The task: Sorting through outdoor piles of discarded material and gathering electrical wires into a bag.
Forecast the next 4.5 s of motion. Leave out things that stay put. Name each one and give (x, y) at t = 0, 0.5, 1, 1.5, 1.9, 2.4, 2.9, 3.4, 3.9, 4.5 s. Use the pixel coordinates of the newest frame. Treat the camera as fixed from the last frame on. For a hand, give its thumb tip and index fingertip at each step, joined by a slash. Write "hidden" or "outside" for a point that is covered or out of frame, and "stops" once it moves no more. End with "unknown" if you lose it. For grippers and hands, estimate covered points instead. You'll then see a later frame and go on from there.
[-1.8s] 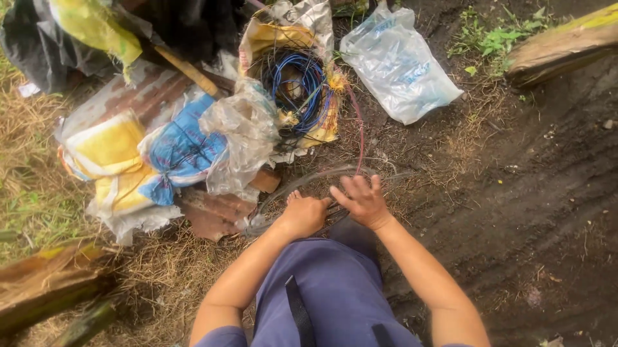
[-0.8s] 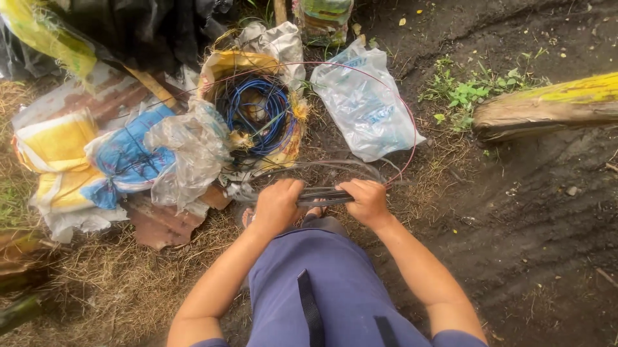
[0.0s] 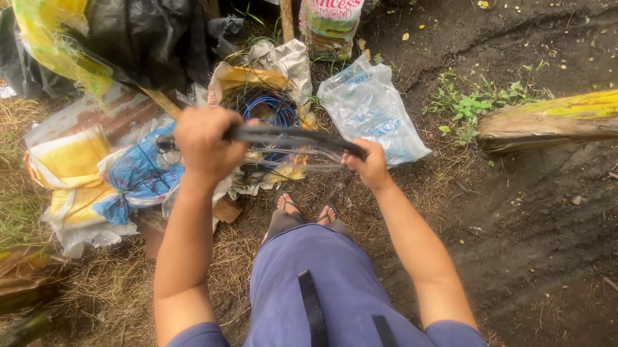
coil of black and red wire: (295, 145) (317, 70) (463, 94) (412, 140) (373, 128) (310, 131) (296, 107) (362, 59) (353, 88) (289, 124)
left hand: (258, 121)/(236, 126) (324, 186)/(337, 183) (228, 117)/(240, 121) (297, 83)/(297, 71) (332, 118)/(335, 106) (249, 117)/(238, 114) (212, 123)/(159, 101) (314, 173)/(324, 178) (259, 150)/(269, 146) (257, 183)/(269, 188)
right hand: (341, 161)/(341, 161) (395, 73)/(387, 102) outside (470, 138)/(473, 135) (423, 114)/(434, 113) (374, 113)/(376, 115) (374, 106)/(377, 104) (420, 90)/(408, 110) (428, 136)/(415, 147) (390, 120)/(396, 127)

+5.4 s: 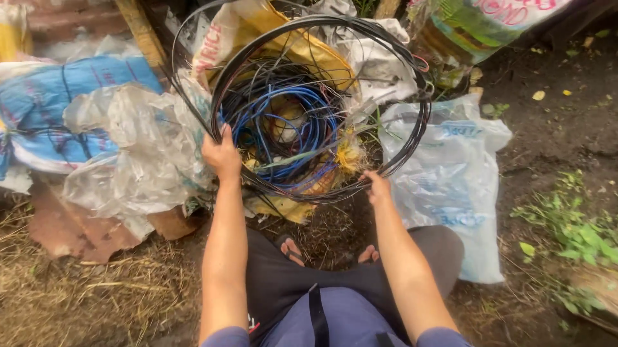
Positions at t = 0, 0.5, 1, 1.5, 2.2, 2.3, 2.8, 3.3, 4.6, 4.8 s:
coil of black and red wire: (314, 106) (287, 97) (300, 94) (315, 102) (600, 285) outside outside outside outside outside
yellow rice sack of wires: (280, 116) (280, 116) (280, 116) (295, 117) (563, 242) outside outside outside outside outside
clear plastic bag with blue print: (446, 183) (446, 183) (446, 183) (432, 185) outside outside outside hidden hidden hidden
crumpled translucent plastic sheet: (137, 149) (137, 149) (137, 149) (137, 149) (403, 243) (482, 296) hidden hidden (318, 32) (318, 32)
left hand: (226, 125)/(224, 126) (236, 111)/(197, 96) (237, 103)/(195, 70) (249, 121)/(231, 104) (524, 256)/(551, 220) outside unknown
right hand: (367, 169)/(369, 169) (382, 145)/(416, 131) (416, 165)/(428, 149) (418, 174)/(427, 177) (533, 267)/(504, 257) (606, 303)/(573, 278) outside unknown

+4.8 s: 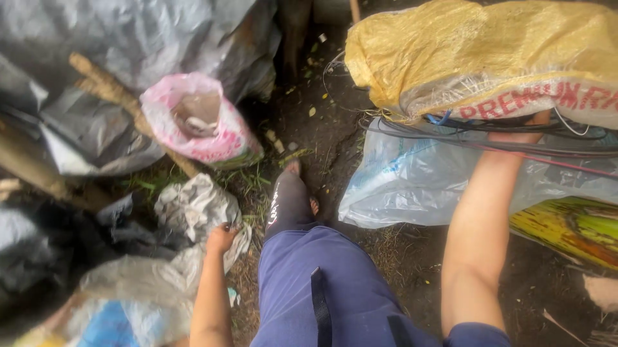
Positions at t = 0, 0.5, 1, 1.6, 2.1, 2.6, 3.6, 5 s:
coil of black and red wire: (502, 138) (548, 104) (590, 76) outside outside outside outside outside
yellow rice sack of wires: (483, 63) (567, 42) (614, 32) outside outside outside outside outside
clear plastic bag with blue print: (464, 175) (507, 122) (568, 64) outside outside outside outside outside
left hand: (240, 227)/(228, 221) (280, 89)/(274, 87) outside outside outside outside outside outside
right hand: (550, 90)/(536, 67) (604, 36)/(617, 14) outside outside outside outside outside outside

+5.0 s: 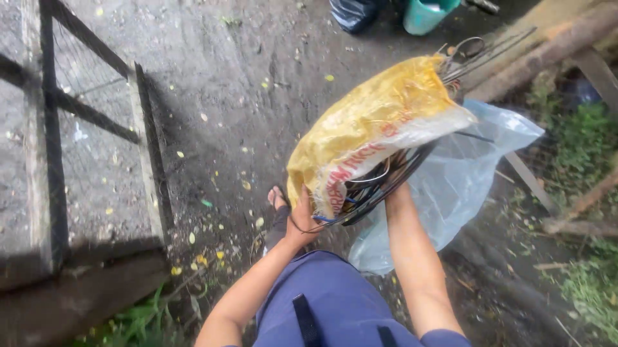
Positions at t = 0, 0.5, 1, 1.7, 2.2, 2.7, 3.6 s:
coil of black and red wire: (396, 178) (322, 39) outside outside outside outside outside
yellow rice sack of wires: (372, 133) outside outside outside outside outside outside
clear plastic bag with blue print: (449, 183) outside outside outside outside outside outside
left hand: (330, 214)/(299, 178) (274, 55)/(241, 30) outside outside outside outside outside
right hand: (413, 152)/(412, 137) outside outside outside outside outside outside

